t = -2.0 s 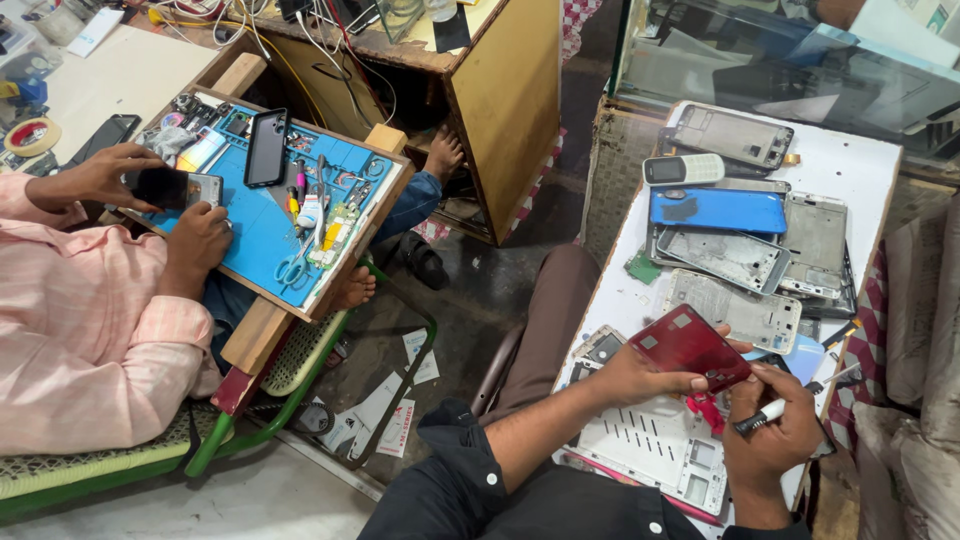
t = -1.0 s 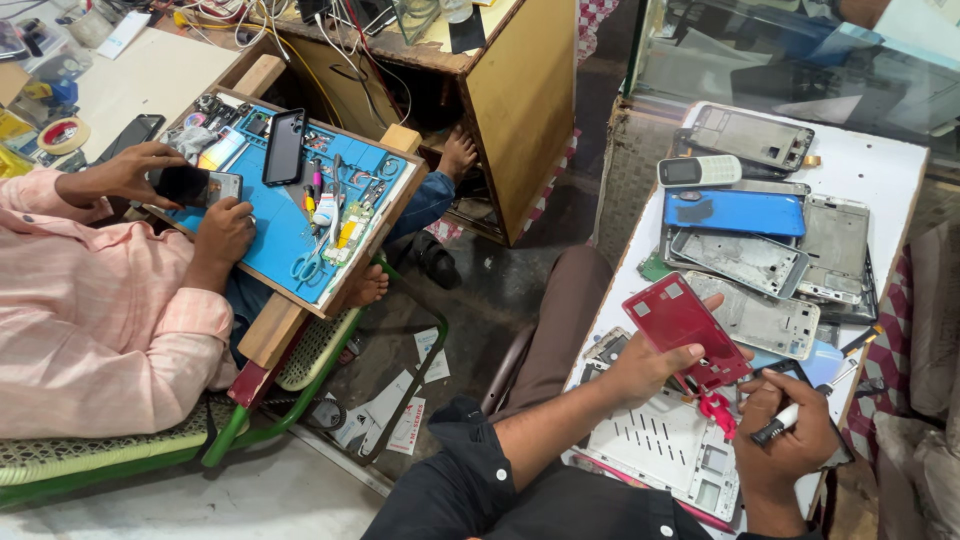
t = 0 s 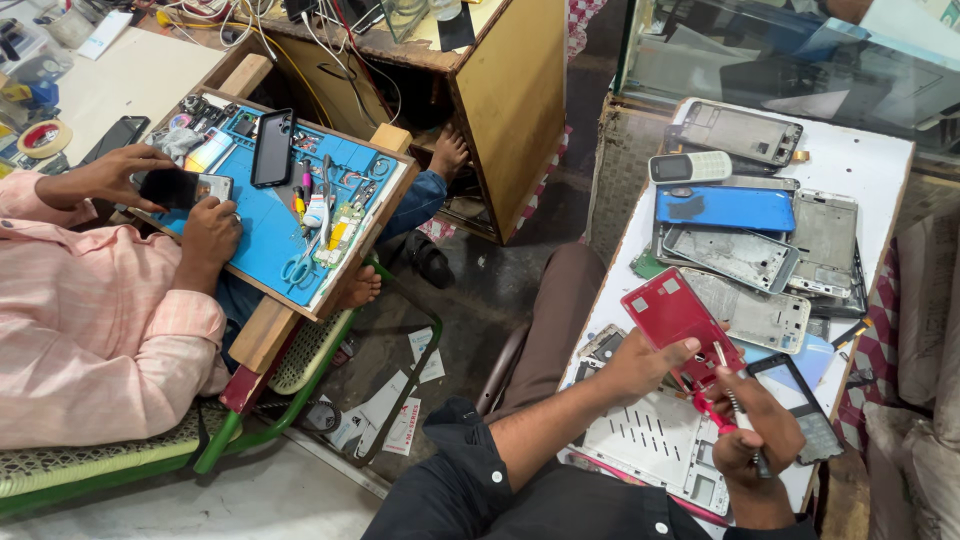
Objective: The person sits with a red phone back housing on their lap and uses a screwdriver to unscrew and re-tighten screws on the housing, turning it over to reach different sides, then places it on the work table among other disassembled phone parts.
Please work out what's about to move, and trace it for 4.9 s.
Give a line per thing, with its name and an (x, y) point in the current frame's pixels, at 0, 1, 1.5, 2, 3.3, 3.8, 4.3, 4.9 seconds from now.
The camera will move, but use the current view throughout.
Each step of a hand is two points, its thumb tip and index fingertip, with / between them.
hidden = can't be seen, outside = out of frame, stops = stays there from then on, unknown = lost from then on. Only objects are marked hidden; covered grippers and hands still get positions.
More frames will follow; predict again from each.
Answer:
red phone back housing: (682, 326) (674, 317) (676, 318) (675, 320) (673, 313) stops
left hand: (696, 343)/(716, 325) (686, 327)/(711, 319) (687, 328)/(707, 325) (688, 331)/(709, 328) (685, 328)/(696, 333) (679, 322)/(700, 327) stops
right hand: (754, 429)/(726, 368) (765, 401)/(722, 376) (748, 397)/(728, 377) (737, 394)/(729, 379) (762, 388)/(743, 378) (771, 385)/(745, 379) (740, 388)/(729, 381) (725, 381)/(730, 382)

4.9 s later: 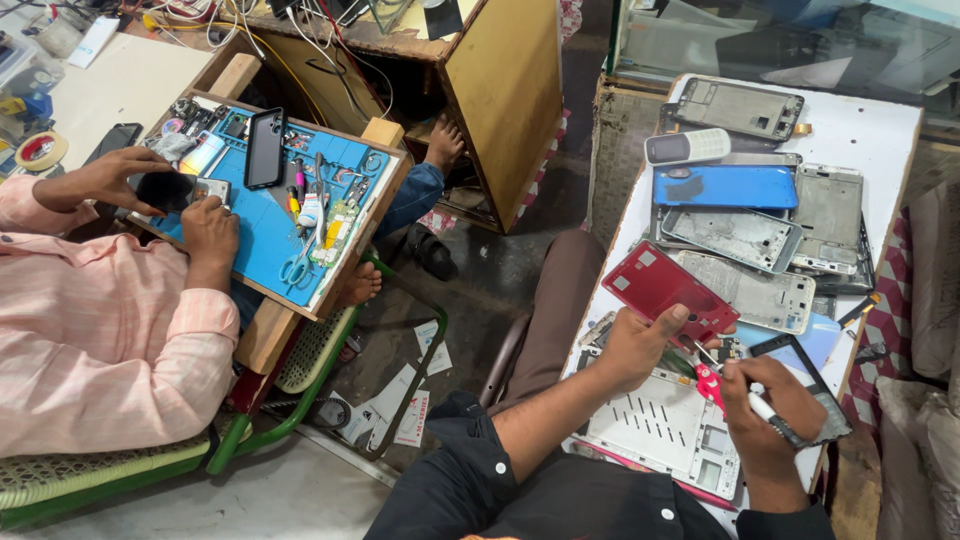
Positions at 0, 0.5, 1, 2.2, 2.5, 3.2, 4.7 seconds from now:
red phone back housing: (669, 295) (671, 295) (671, 297) (697, 328) (709, 346) (714, 350) (722, 351)
black and white screwdriver: (753, 399) (742, 403) (755, 399) (766, 393) (770, 398) (777, 403) (795, 435)
left hand: (682, 307)/(703, 308) (681, 309)/(697, 313) (687, 311)/(708, 289) (665, 315)/(701, 335) (680, 337)/(723, 360) (690, 339)/(704, 364) (699, 345)/(723, 361)
right hand: (729, 362)/(734, 363) (724, 366)/(723, 369) (738, 363)/(730, 366) (735, 354)/(744, 349) (742, 356)/(759, 352) (756, 364)/(757, 364) (784, 381)/(750, 388)

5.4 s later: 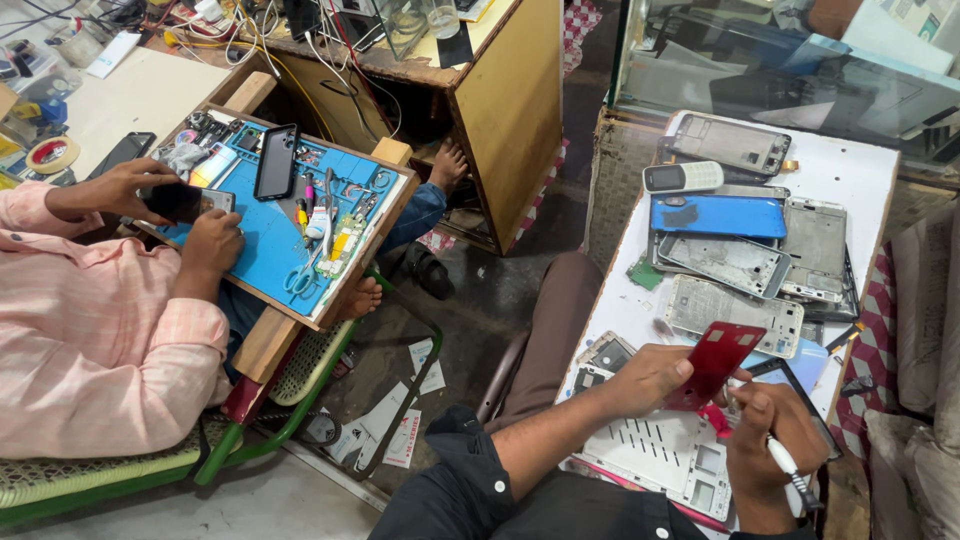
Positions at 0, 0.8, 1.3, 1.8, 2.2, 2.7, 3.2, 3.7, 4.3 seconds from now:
red phone back housing: (715, 364) (720, 375) (721, 373) (707, 355) (698, 345) (701, 345) (703, 351) (709, 359) (714, 362)
black and white screwdriver: (778, 451) (773, 444) (776, 444) (753, 425) (752, 429) (753, 422) (758, 428) (739, 421) (749, 431)
left hand: (688, 359)/(728, 372) (694, 371)/(707, 389) (693, 370)/(706, 383) (676, 347)/(695, 367) (658, 328)/(689, 356) (666, 332)/(690, 359) (666, 342)/(689, 368) (669, 344)/(705, 362) (673, 347)/(715, 349)
right hand: (762, 388)/(737, 392) (750, 383)/(746, 387) (746, 379)/(750, 382) (733, 383)/(747, 371) (725, 382)/(728, 385) (718, 379)/(726, 375) (728, 381)/(734, 382) (704, 388)/(716, 374) (710, 399)/(718, 389)

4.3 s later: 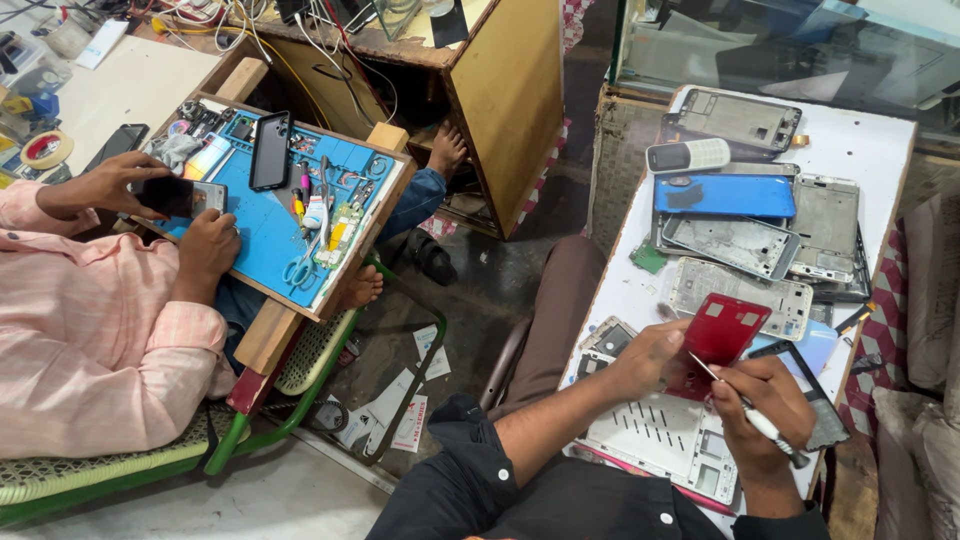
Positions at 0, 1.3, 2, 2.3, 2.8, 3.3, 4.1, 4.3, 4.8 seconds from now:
red phone back housing: (717, 345) (714, 354) stops
black and white screwdriver: (753, 414) (779, 415) (771, 409) (775, 410) (773, 406) (780, 409) (778, 413) (762, 421) (761, 420)
left hand: (676, 331)/(718, 332) (687, 353)/(730, 340) (692, 353)/(731, 344) (692, 351)/(733, 346) (691, 353)/(731, 345) (688, 352)/(723, 360) (690, 350)/(726, 357) (692, 347)/(725, 349) (688, 345)/(727, 343)
right hand: (713, 382)/(721, 372) (753, 363)/(755, 351) (746, 366)/(753, 346) (750, 366)/(754, 348) (749, 361)/(758, 342) (758, 362)/(759, 348) (756, 363)/(759, 349) (738, 373)/(742, 354) (735, 372)/(737, 355)

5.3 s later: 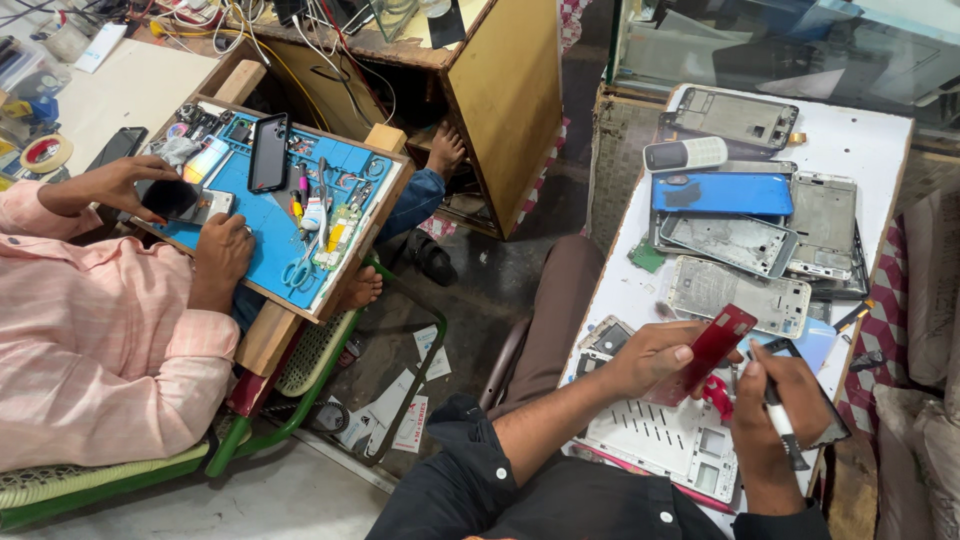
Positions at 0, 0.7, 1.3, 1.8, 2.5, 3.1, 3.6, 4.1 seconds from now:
red phone back housing: (710, 353) (705, 350) (704, 338) (708, 336) (715, 327) (712, 314) (714, 319) (716, 326)
black and white screwdriver: (777, 411) (791, 413) (770, 401) (772, 397) (771, 386) stops
left hand: (688, 349)/(724, 350) (685, 343)/(722, 347) (686, 319)/(710, 347) (687, 318)/(710, 342) (691, 325)/(717, 329) (687, 344)/(712, 318) (685, 330)/(714, 320) (684, 320)/(716, 329)
right hand: (752, 357)/(753, 345) (766, 368)/(773, 353) (745, 354)/(741, 337) (744, 352)/(743, 333) (742, 348)/(745, 322) stops

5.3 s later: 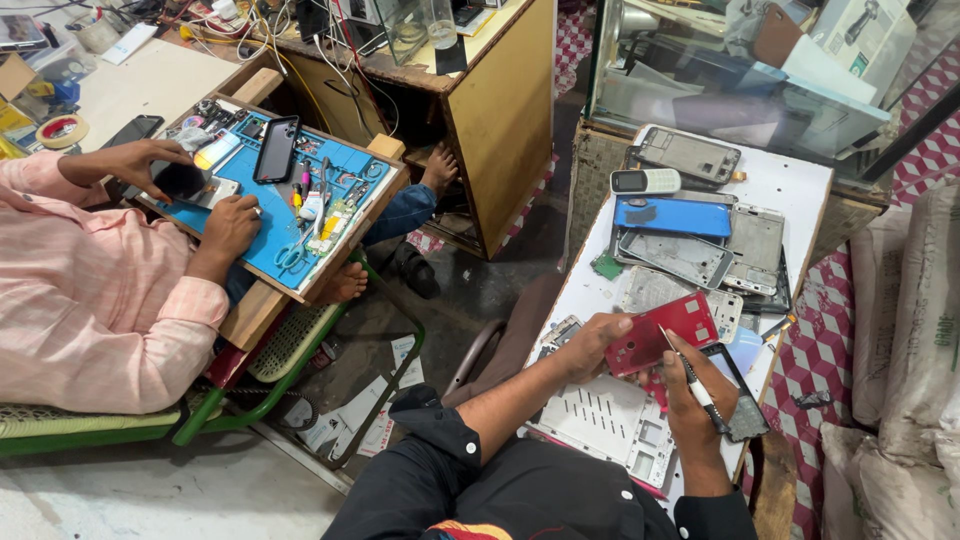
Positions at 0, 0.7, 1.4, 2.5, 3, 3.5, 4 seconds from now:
left hand: (627, 319)/(653, 344) (628, 323)/(654, 347) (632, 329)/(650, 354) (635, 327)/(651, 353) (632, 328)/(651, 353) (629, 333)/(653, 348) (632, 344)/(651, 349)

